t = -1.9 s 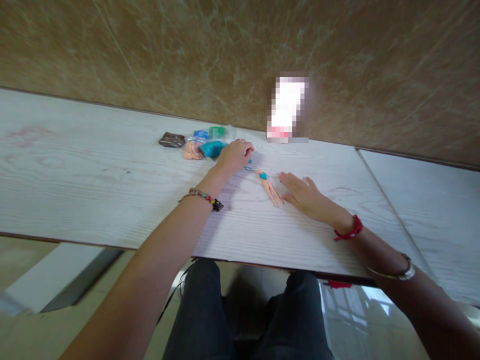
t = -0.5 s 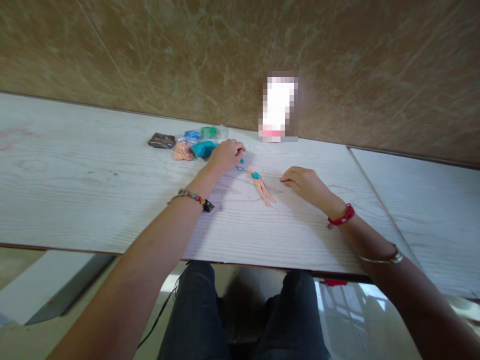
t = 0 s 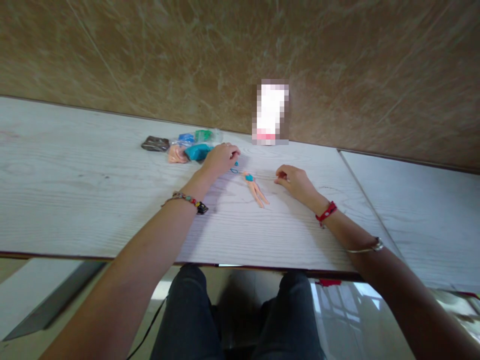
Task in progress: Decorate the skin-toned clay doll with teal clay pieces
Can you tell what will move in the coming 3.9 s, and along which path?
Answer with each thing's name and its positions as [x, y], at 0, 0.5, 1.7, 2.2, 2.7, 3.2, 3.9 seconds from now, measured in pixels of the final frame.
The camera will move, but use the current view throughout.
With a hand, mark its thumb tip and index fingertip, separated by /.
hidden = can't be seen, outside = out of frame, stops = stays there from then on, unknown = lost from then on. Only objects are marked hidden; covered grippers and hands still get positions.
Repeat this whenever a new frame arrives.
long teal clay strip: hidden [276, 181] [280, 180] [286, 180] [283, 183] [277, 181] [275, 177]
left hand: [234, 154]/[239, 156] [235, 154]/[239, 157] [235, 155]/[239, 156] [235, 155]/[239, 156] [235, 155]/[239, 157] [235, 155]/[239, 157] [263, 173]/[266, 172]
right hand: [276, 179]/[274, 181] [280, 191]/[272, 180] [280, 183]/[274, 180] [280, 185]/[272, 185] [287, 189]/[272, 182] [283, 182]/[272, 177] [282, 184]/[274, 186]

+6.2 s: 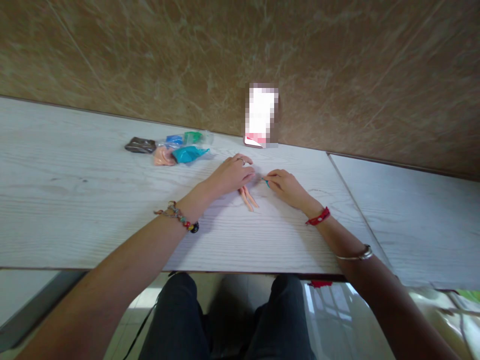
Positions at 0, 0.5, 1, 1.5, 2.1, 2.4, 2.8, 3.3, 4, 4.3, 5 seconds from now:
long teal clay strip: [268, 183] [269, 184] [268, 184] [269, 187] [270, 188] [273, 189] [268, 187] [270, 187] [270, 189] [271, 188] [273, 191]
left hand: [254, 175]/[251, 176] [254, 175]/[251, 176] [258, 181]/[263, 179] [261, 182]/[259, 185] [261, 189]/[266, 189] [262, 189]/[267, 187] [260, 184]/[260, 186] [257, 181]/[256, 185] [261, 191]/[267, 188] [262, 191]/[269, 187] [265, 194]/[269, 189]
right hand: [270, 182]/[261, 180] [273, 182]/[263, 177] [275, 192]/[266, 189] [276, 192]/[270, 192] [276, 194]/[270, 195] [278, 191]/[268, 187] [276, 191]/[266, 190] [275, 189]/[265, 186] [277, 192]/[268, 190] [279, 196]/[270, 193] [282, 196]/[273, 193]

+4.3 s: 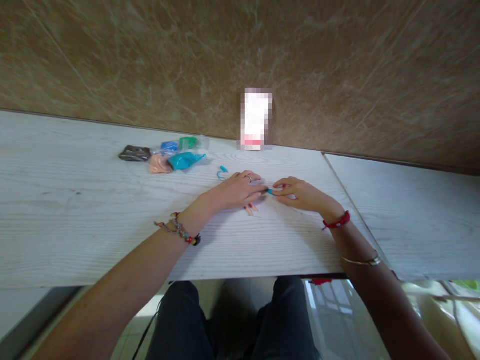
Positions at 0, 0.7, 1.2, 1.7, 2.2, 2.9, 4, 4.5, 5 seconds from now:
left hand: [261, 195]/[268, 190] [264, 198]/[267, 193] [265, 198]/[267, 192] [264, 198]/[267, 193] [262, 193]/[265, 188] [252, 181]/[252, 181] [235, 163]/[236, 163] [231, 161]/[232, 164] [243, 168]/[246, 169]
right hand: [278, 199]/[269, 197] [280, 199]/[272, 196] [279, 196]/[270, 191] [279, 193]/[270, 189] [279, 191]/[270, 188] [276, 199]/[266, 196] [268, 190]/[260, 187] [268, 190]/[261, 187] [271, 194]/[272, 194]

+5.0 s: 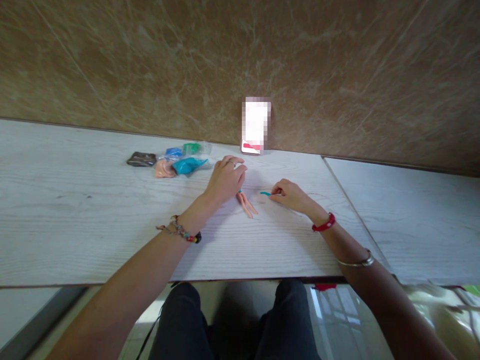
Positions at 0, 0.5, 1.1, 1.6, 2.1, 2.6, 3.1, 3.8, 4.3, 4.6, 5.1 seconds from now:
long teal clay strip: [268, 194] [270, 195] [257, 192] [253, 196] [253, 195] [252, 192] [253, 195] [254, 195] [251, 192] [252, 187] [251, 193]
left hand: [243, 172]/[246, 173] [249, 179]/[254, 179] [248, 186]/[247, 190] [241, 181]/[239, 188] [240, 183]/[241, 186] [242, 187]/[244, 188] [243, 193]/[242, 192] [240, 188]/[241, 188] [238, 182]/[240, 186] [242, 184]/[247, 188] [242, 188]/[240, 192]
right hand: [271, 197]/[271, 197] [273, 196]/[270, 192] [257, 192]/[261, 185] [253, 197]/[255, 194] [252, 193]/[252, 192] [251, 192]/[251, 190] [254, 194]/[245, 193] [255, 192]/[240, 193] [253, 189]/[240, 189] [255, 184]/[244, 181] [254, 191]/[242, 192]

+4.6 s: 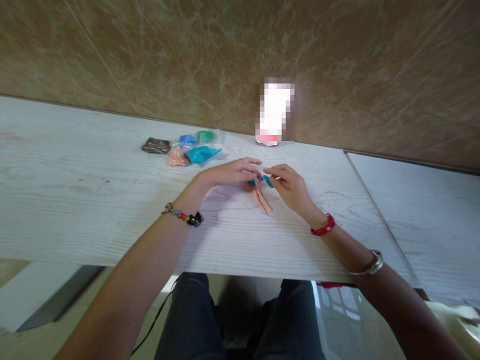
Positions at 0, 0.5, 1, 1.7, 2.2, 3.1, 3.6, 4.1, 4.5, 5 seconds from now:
long teal clay strip: [268, 181] [266, 187] [266, 193] stops
left hand: [257, 177]/[262, 181] [257, 181]/[254, 185] [255, 179]/[254, 181] [254, 182]/[255, 183] [254, 184]/[255, 183] [254, 185]/[256, 182] [254, 185]/[255, 182] [255, 180]/[254, 180] [247, 170]/[247, 170] [235, 170]/[233, 171]
right hand: [271, 178]/[260, 174] [269, 185]/[257, 185] [271, 190]/[253, 192] [269, 190]/[253, 191] [269, 190]/[253, 191] [268, 190]/[252, 192] [269, 188]/[255, 189] [271, 194]/[259, 194] [272, 196]/[268, 191] [274, 189]/[269, 187]

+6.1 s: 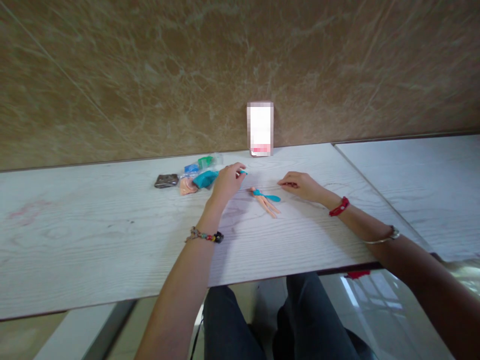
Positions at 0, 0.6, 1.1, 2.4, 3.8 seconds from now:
small teal clay scrap: [242, 173] [272, 179] [280, 182] stops
left hand: [244, 175]/[246, 171] [271, 182]/[270, 177] [275, 183]/[270, 180] [277, 183]/[277, 186] [279, 182]/[277, 186]
right hand: [282, 187]/[276, 187] [268, 190]/[269, 187] [275, 184]/[272, 180] [280, 179]/[281, 182] [279, 185]/[278, 186]

